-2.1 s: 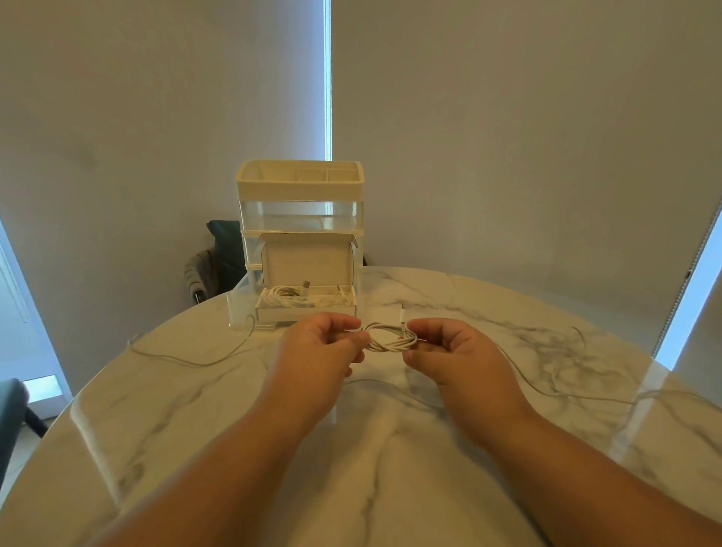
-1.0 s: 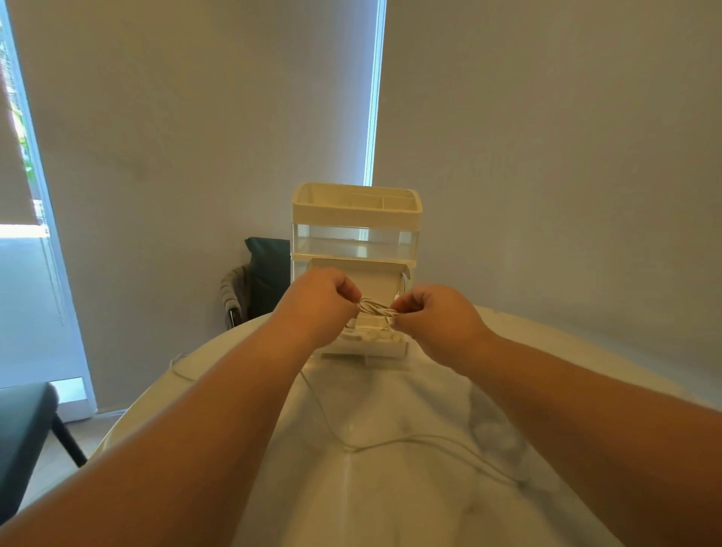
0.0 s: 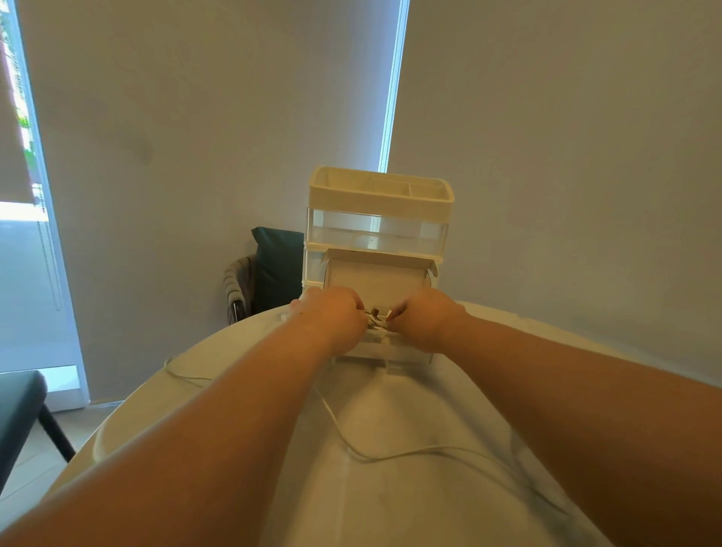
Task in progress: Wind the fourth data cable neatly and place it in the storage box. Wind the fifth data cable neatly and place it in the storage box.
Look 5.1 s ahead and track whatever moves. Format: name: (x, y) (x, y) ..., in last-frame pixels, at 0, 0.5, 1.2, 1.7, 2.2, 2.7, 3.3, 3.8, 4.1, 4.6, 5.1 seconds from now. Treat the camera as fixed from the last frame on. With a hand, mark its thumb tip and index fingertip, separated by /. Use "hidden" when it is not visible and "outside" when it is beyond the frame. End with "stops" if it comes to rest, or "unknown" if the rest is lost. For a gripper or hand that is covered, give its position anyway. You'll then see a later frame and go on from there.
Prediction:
white data cable: (432, 449) (432, 449) (432, 449) (432, 449) (418, 423) (453, 384) (463, 403) (460, 434) (467, 420) (473, 447) (487, 421)
left hand: (355, 311)/(359, 307) (360, 313)/(355, 318) (408, 306)/(418, 312) (449, 401)/(465, 384) (366, 373)/(373, 380) (363, 401)/(359, 399) (390, 367)/(368, 388) (482, 450)/(480, 379) (463, 455)/(482, 437) (497, 464)/(463, 490) (568, 523)/(520, 537)
right hand: (392, 323)/(392, 332) (396, 318)/(403, 335) (461, 323)/(449, 338) (499, 460)/(484, 406) (518, 466)/(490, 448) (579, 425)/(559, 420) (716, 495)/outside (583, 465)/(546, 453) (590, 437)/(564, 413) (617, 393)/(633, 381) (567, 394)/(568, 390)

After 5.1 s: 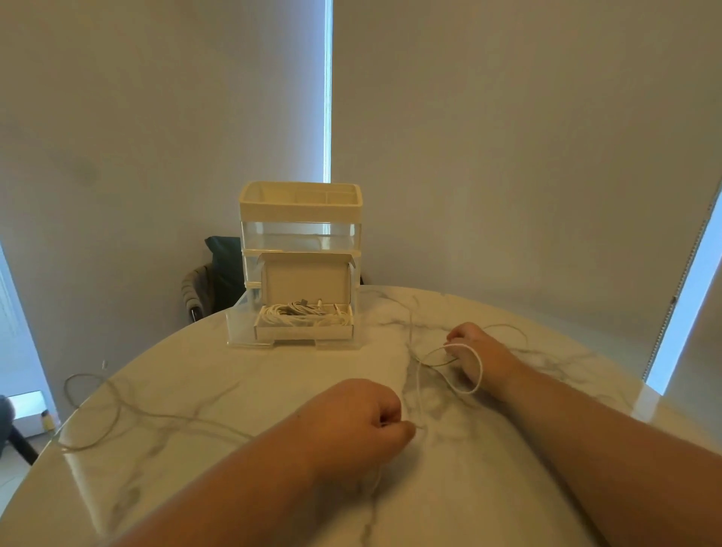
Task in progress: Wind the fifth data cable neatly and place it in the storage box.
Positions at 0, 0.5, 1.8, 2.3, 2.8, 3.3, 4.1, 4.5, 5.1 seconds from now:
white data cable: (420, 383) (382, 374) (370, 345) (373, 349) (369, 354) (371, 344) (376, 368) (382, 360) (405, 368)
left hand: (411, 423)/(378, 435) (361, 363)/(355, 378) (314, 333)/(319, 352) (341, 326)/(331, 359) (354, 359)/(353, 339) (319, 430)/(314, 424) (332, 344)/(341, 342) (353, 336)/(354, 352) (365, 403)/(364, 391)
right hand: (446, 347)/(448, 344) (400, 306)/(409, 307) (431, 396)/(427, 379) (462, 360)/(454, 341) (393, 370)/(387, 378) (454, 350)/(458, 333) (386, 385)/(399, 399) (388, 371)/(371, 372) (424, 346)/(409, 348)

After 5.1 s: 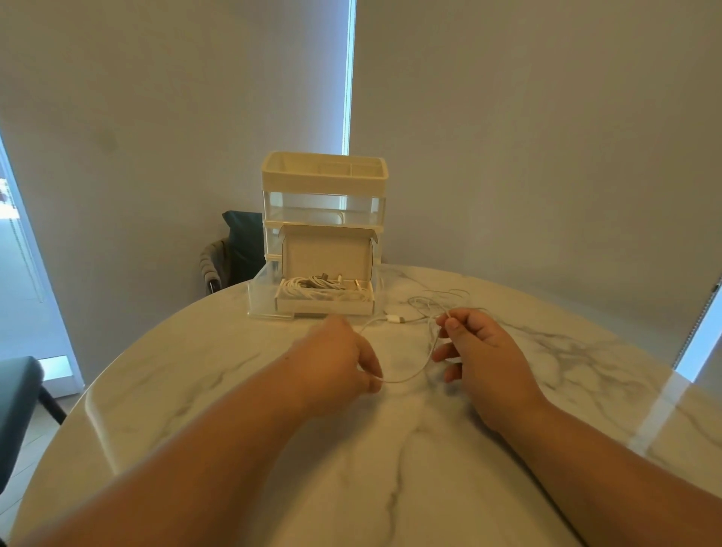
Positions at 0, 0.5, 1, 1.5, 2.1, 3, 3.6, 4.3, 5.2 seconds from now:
white data cable: (429, 344) (417, 328) (434, 316) (422, 312) (428, 309) (447, 305) (432, 305) stops
left hand: (389, 376)/(388, 365) (333, 316)/(342, 299) (313, 300)/(314, 291) (351, 305)/(373, 321) (375, 302)/(398, 296) (387, 300)/(410, 298) (377, 296)/(393, 273) (365, 292)/(368, 268) (364, 292)/(389, 283)
right hand: (451, 323)/(436, 324) (443, 340)/(434, 354) (492, 300)/(491, 342) (441, 342)/(445, 302) (383, 366)/(381, 351) (387, 336)/(388, 388) (404, 343)/(402, 353) (392, 365)/(389, 343) (395, 362)/(396, 342)

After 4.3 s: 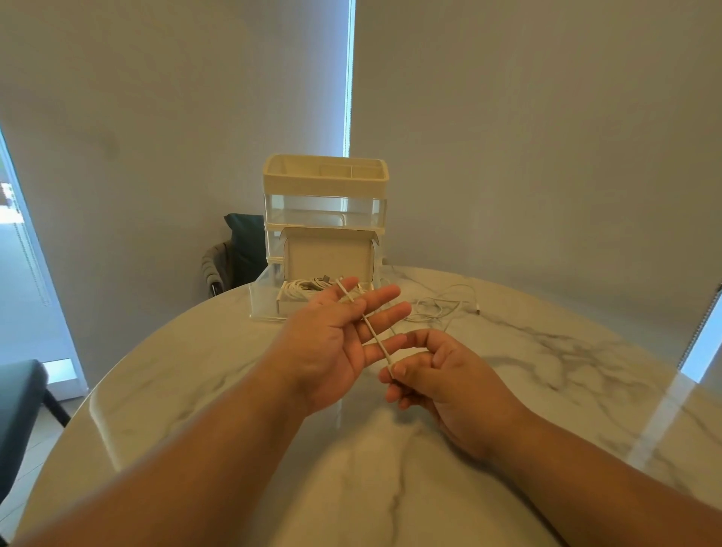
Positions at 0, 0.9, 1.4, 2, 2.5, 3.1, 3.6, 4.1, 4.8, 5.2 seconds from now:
white data cable: (429, 311) (428, 310) (424, 305) (429, 353) (413, 344) (424, 336) (393, 314) (430, 312) (419, 327) (405, 321)
left hand: (367, 294)/(370, 270) (366, 294)/(390, 285) (374, 298)/(402, 303) (415, 326)/(398, 353) (380, 310)/(391, 328) (370, 310)/(379, 328) (342, 279)/(360, 307) (370, 284)/(388, 326) (331, 277)/(334, 291) (385, 309)/(389, 330)
right hand: (394, 368)/(391, 345) (397, 364)/(398, 344) (392, 378)/(392, 349) (428, 330)/(420, 318) (420, 348)/(425, 366) (461, 333)/(437, 342) (391, 378)/(368, 377) (479, 302)/(417, 364) (460, 362)/(463, 317) (406, 369)/(400, 286)

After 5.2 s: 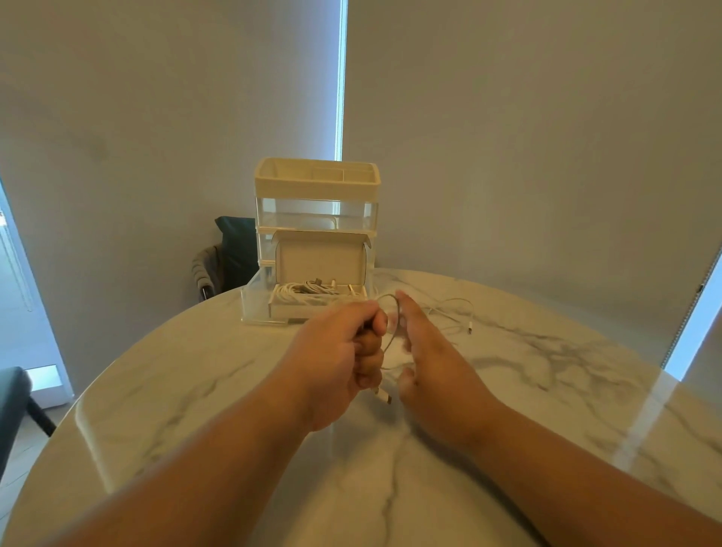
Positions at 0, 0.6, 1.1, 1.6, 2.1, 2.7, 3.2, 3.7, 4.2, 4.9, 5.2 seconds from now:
white data cable: (397, 324) (415, 332) (409, 335) (454, 322) (421, 352) (397, 375) (400, 367) (407, 382) (406, 385) (410, 383) (413, 371)
left hand: (377, 312)/(381, 333) (329, 281)/(346, 266) (333, 298)/(353, 290) (390, 339)/(412, 346) (398, 375)/(414, 394) (397, 381)/(416, 389) (407, 374)/(426, 381) (413, 372)/(430, 378) (414, 375)/(430, 380) (415, 374)/(430, 388) (417, 367)/(434, 378)
right hand: (398, 371)/(392, 289) (369, 374)/(344, 369) (364, 389)/(357, 392) (387, 368)/(384, 380) (402, 358)/(387, 343) (405, 366)/(389, 366) (407, 355)/(407, 355) (418, 354)/(419, 356) (417, 356)/(417, 360) (421, 356)/(418, 358) (428, 339)/(429, 341)

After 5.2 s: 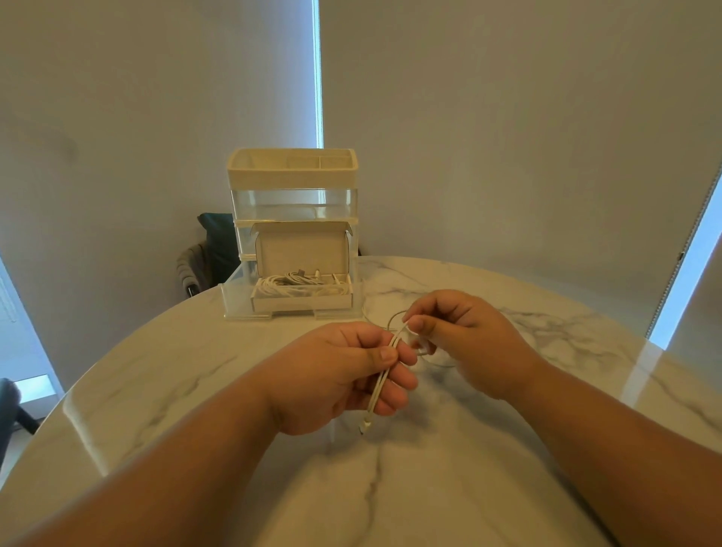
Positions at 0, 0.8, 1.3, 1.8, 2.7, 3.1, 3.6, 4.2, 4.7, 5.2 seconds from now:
white data cable: (391, 355) (383, 334) (375, 333) (388, 340) (380, 343) (356, 352) (365, 364) (382, 397) (399, 380) (403, 338)
left hand: (394, 351)/(412, 361) (355, 295)/(378, 294) (321, 287)/(343, 280) (335, 292)/(353, 285) (312, 292)/(326, 282) (349, 309)/(364, 301) (379, 325)/(385, 345) (378, 363)/(395, 374) (369, 350)/(394, 359) (328, 282)/(333, 297)
right hand: (406, 322)/(406, 325) (379, 366)/(364, 379) (356, 387)/(330, 380) (340, 364)/(363, 404) (337, 379)/(351, 405) (370, 349)/(364, 360) (373, 338)/(369, 347) (381, 334)/(384, 349) (420, 322)/(392, 314) (415, 313)/(409, 316)

